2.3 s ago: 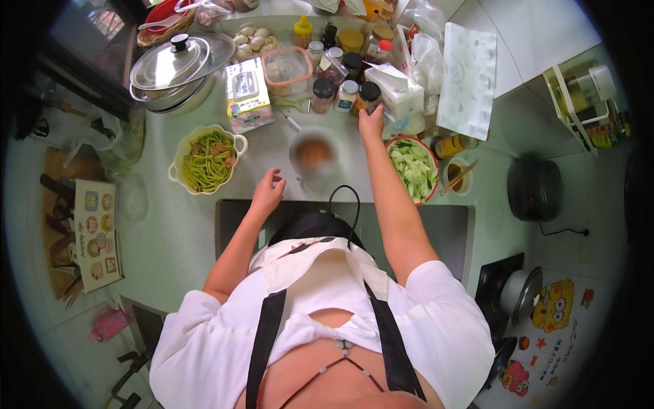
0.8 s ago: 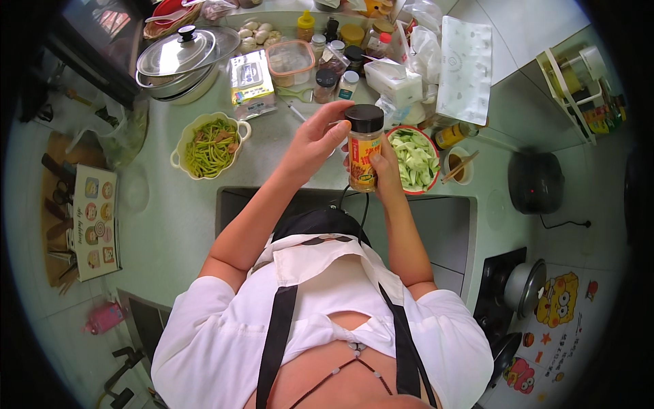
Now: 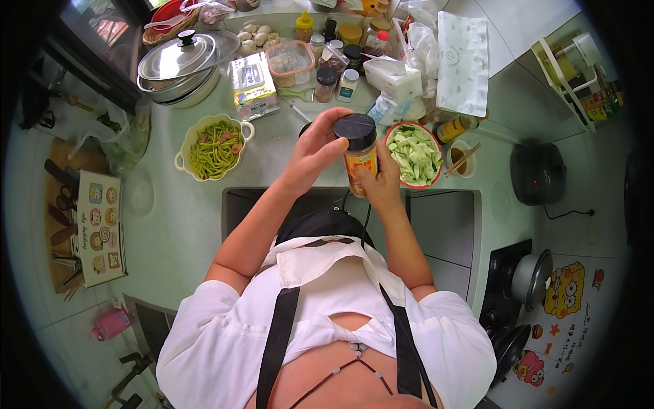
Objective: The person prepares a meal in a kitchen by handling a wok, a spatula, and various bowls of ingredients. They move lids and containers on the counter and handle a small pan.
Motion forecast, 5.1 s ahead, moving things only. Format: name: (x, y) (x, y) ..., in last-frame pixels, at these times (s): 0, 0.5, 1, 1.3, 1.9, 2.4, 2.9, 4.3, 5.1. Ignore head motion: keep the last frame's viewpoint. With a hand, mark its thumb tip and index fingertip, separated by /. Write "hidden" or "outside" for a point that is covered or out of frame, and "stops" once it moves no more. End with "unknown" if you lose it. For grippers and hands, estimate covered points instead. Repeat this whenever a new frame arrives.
spice jar with black cap and orange label: (359, 153) (341, 151) (356, 153) (343, 139) (341, 135) (335, 136) (344, 133) (345, 135) (353, 126)
left hand: (344, 141)/(351, 112) (323, 120)/(341, 118) (272, 139)/(277, 134) (253, 156)/(258, 152) (259, 159)/(264, 155) (262, 155)/(266, 151) unknown
right hand: (353, 167)/(364, 135) (340, 172)/(350, 139) (355, 165)/(367, 145) (344, 154)/(356, 130) (340, 148)/(352, 126) (337, 148)/(349, 127) (342, 145)/(356, 124) (350, 147)/(344, 128) (349, 137)/(358, 118)

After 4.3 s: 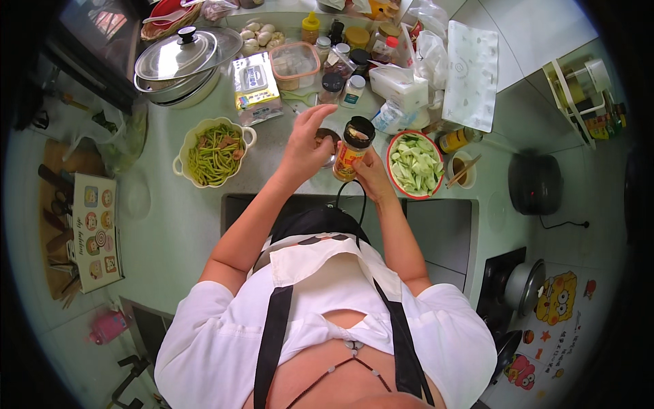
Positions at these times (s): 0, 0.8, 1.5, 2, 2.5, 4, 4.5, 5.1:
spice jar with black cap and orange label: (353, 148) (360, 137) (374, 94) (371, 93) (371, 93) hidden hidden hidden
left hand: (324, 139)/(335, 109) (327, 143)/(343, 122) (292, 144)/(297, 130) (304, 153)/(311, 140) (376, 209)/(386, 202) (466, 364)/(468, 363) (473, 357)/(474, 356) (454, 372)/(455, 368)
right hand: (356, 159)/(350, 138) (354, 147)/(363, 127) (365, 97)/(384, 92) (371, 151)/(372, 141) (433, 272)/(435, 260) (435, 407)/(436, 404) (457, 398)/(457, 393) (466, 386)/(465, 384)

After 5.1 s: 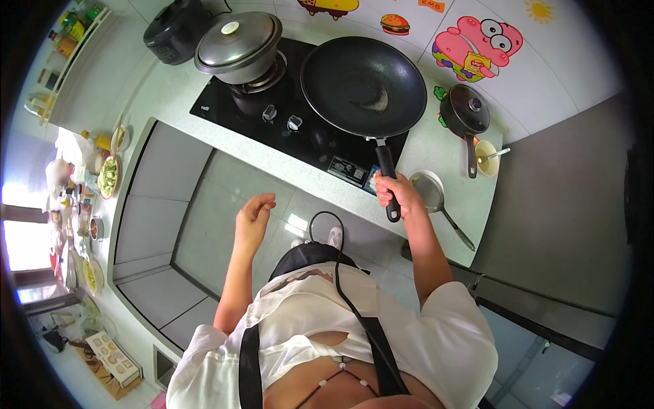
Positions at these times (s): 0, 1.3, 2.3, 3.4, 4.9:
large black wok: (363, 88) (369, 84) (380, 86) (386, 94) (363, 88)
left hand: (267, 206)/(272, 198) (245, 207)/(249, 199) (254, 203)/(258, 195) (252, 196)/(258, 188) (249, 199)/(254, 191)
right hand: (378, 178)/(380, 177) (388, 178)/(389, 182) (395, 175)/(395, 176) (396, 184)/(395, 183) (373, 172)/(372, 172)

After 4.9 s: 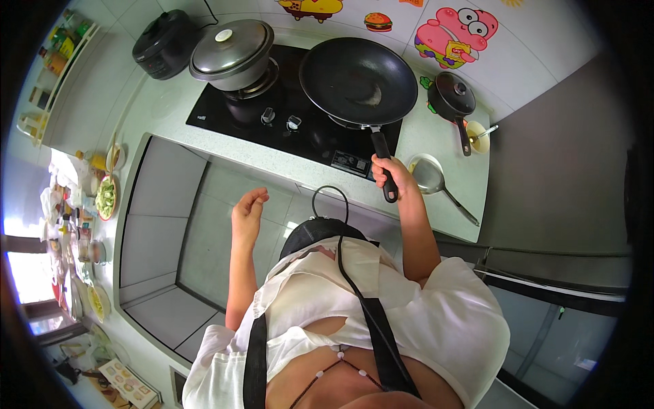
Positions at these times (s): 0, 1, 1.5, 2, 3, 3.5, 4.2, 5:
metal spatula: (446, 190) (446, 190) (446, 190) (446, 190) (446, 190) (446, 190) (445, 192) (468, 197)
left hand: (260, 199)/(264, 191) (263, 209)/(267, 201) (259, 215)/(263, 206) (264, 223)/(268, 215) (284, 233)/(287, 225) (331, 239)/(330, 232) (381, 222)/(380, 216) (404, 184)/(393, 177)
right hand: (377, 159)/(376, 160) (375, 152)/(368, 154) (401, 159)/(378, 162) (408, 186)/(396, 185) (422, 193)/(415, 190) (456, 188)/(450, 185) (453, 208)/(455, 200) (465, 214)/(467, 210)

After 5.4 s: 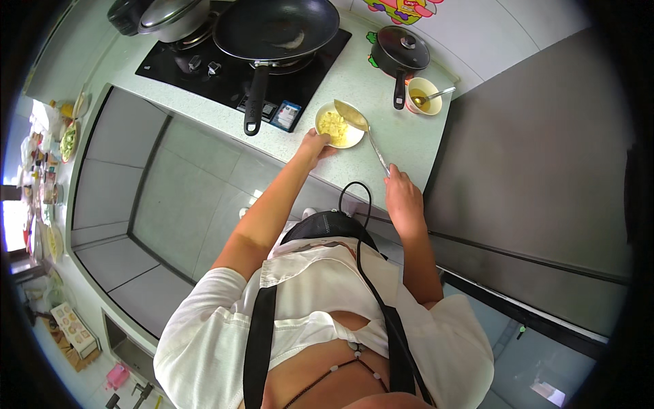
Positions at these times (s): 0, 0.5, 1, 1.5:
metal spatula: (373, 146) (371, 147) (363, 156) (371, 154)
white bowl of chopped garlic: (339, 125) (339, 119) (333, 117) (333, 113)
left hand: (330, 137)/(326, 130) (330, 131)/(316, 121) (330, 129)/(312, 119) (322, 127)/(311, 119)
right hand: (388, 179)/(393, 175) (385, 177)/(385, 170) (382, 176)/(372, 174) (385, 175)/(377, 169)

